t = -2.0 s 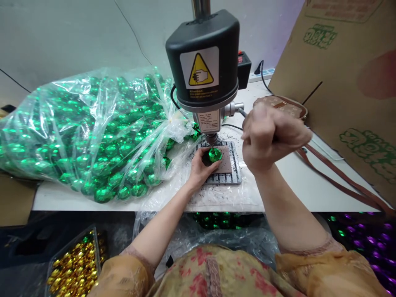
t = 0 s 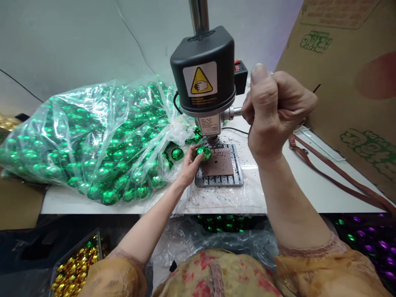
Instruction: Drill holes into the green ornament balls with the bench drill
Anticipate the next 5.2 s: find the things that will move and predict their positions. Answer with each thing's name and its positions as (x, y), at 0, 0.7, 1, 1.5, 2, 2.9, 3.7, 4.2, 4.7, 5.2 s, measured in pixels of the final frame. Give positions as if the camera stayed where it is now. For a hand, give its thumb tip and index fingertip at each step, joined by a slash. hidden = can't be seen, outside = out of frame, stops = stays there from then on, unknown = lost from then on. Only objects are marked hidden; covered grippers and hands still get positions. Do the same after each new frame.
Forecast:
drill press feed lever: (246, 111) (246, 111) (246, 110) (246, 110) (245, 117) (242, 121) (240, 112) (243, 112) (245, 110) (247, 109)
green ornament ball: (204, 153) (207, 152) (210, 154) (216, 158) (216, 158) (217, 158) (227, 226) hidden hidden hidden
green ornament ball: (177, 153) (177, 153) (177, 153) (177, 153) (177, 153) (177, 153) (177, 153) (181, 149) (205, 157) (216, 157)
left hand: (205, 152)/(201, 147) (208, 155)/(202, 147) (213, 157)/(206, 148) (222, 163)/(214, 150) (222, 164)/(214, 151) (222, 164)/(215, 151) (232, 244)/(234, 221) (188, 149)/(186, 142) (207, 159)/(203, 149) (219, 161)/(215, 148)
right hand: (257, 64)/(252, 114) (260, 64)/(252, 115) (292, 68)/(250, 117) (268, 66)/(250, 116) (257, 99)/(251, 136) (247, 129)/(253, 151) (254, 59)/(248, 106) (255, 59)/(249, 110) (272, 55)/(252, 109) (271, 55)/(254, 110)

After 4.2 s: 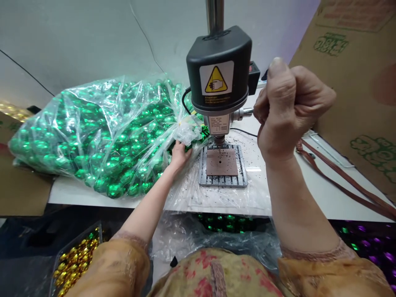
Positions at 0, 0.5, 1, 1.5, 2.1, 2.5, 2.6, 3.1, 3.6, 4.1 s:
drill press feed lever: (257, 111) (260, 110) (261, 109) (259, 115) (255, 119) (254, 120) (254, 123) (258, 113) (256, 112) (257, 109)
green ornament ball: (186, 147) (212, 156) (223, 156) (223, 156) (222, 156) (222, 156) (222, 157) (228, 225) hidden hidden
left hand: (193, 147)/(191, 141) (212, 158)/(208, 148) (224, 161)/(220, 148) (225, 161)/(220, 149) (226, 162)/(220, 149) (226, 162)/(220, 149) (226, 162)/(220, 150) (235, 236)/(230, 214) (200, 141)/(204, 135) (209, 140)/(207, 132)
right hand: (275, 59)/(262, 110) (295, 55)/(265, 109) (294, 55)/(267, 111) (274, 95)/(262, 134) (265, 116)/(261, 147) (259, 126)/(260, 151) (258, 128)/(259, 154) (279, 50)/(265, 107) (277, 60)/(265, 112) (276, 57)/(262, 112)

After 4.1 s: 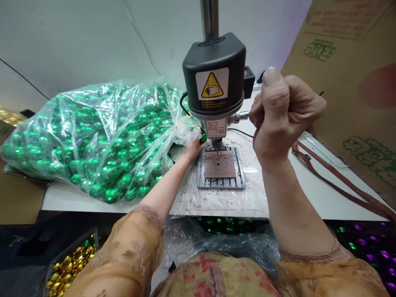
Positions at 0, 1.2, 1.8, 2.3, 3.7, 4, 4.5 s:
drill press feed lever: (252, 115) (255, 115) (251, 122) (250, 125) (252, 114) stops
green ornament ball: (202, 138) (219, 160) (219, 160) (219, 160) hidden hidden hidden
left hand: (207, 142)/(205, 135) (223, 165)/(218, 152) (223, 165)/(217, 152) (223, 165)/(218, 153) (196, 147)/(197, 136) (196, 140)/(197, 137) (203, 146)/(200, 139)
right hand: (269, 66)/(257, 117) (271, 73)/(259, 121) (263, 116)/(261, 146) (255, 129)/(259, 155) (269, 65)/(258, 115) (272, 69)/(257, 118) (271, 73)/(257, 119)

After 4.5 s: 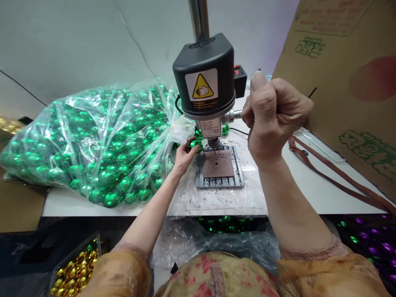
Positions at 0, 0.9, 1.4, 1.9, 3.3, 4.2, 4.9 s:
drill press feed lever: (244, 114) (245, 113) (242, 119) (242, 122) (243, 98) stops
green ornament ball: (196, 145) (217, 159) (217, 158) (217, 158) (213, 158) (199, 177) (202, 201)
left hand: (200, 146)/(197, 139) (220, 165)/(216, 151) (221, 163)/(215, 152) (221, 163)/(215, 152) (219, 163)/(209, 154) (199, 180)/(193, 170) (210, 213)/(194, 205)
right hand: (257, 72)/(248, 117) (254, 76)/(250, 120) (254, 105)/(252, 139) (250, 123)/(253, 150) (238, 32)/(239, 66) (244, 32)/(241, 66) (248, 29)/(243, 64)

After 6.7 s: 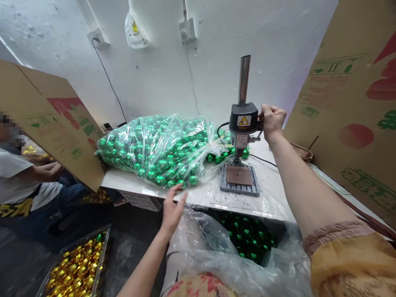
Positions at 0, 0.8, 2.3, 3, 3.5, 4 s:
green ornament ball: hidden hidden (218, 161) (231, 166) (236, 167) (239, 168)
clear plastic bag of green balls: (158, 150) (160, 143) (176, 137) stops
left hand: (186, 192)/(181, 182) (186, 157)/(182, 151) (216, 156)/(219, 154) (233, 166)/(229, 159) (239, 172)/(237, 162) (243, 172)/(238, 164)
right hand: (259, 102)/(257, 102) (262, 103)/(262, 115) stops

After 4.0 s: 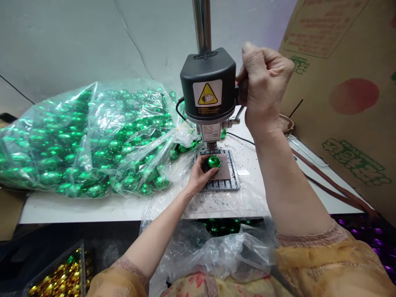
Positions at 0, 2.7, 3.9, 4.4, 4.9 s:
drill press feed lever: (241, 108) (240, 127) (241, 120) (244, 120) (246, 120)
green ornament ball: hidden hidden hidden (194, 154) (207, 160)
left hand: (219, 168)/(212, 157) (219, 168)/(212, 158) (197, 149)/(201, 141) (189, 152)/(193, 145) (210, 162)/(206, 152)
right hand: (243, 43)/(244, 78) (251, 122)/(246, 147) (256, 78)/(249, 118) stops

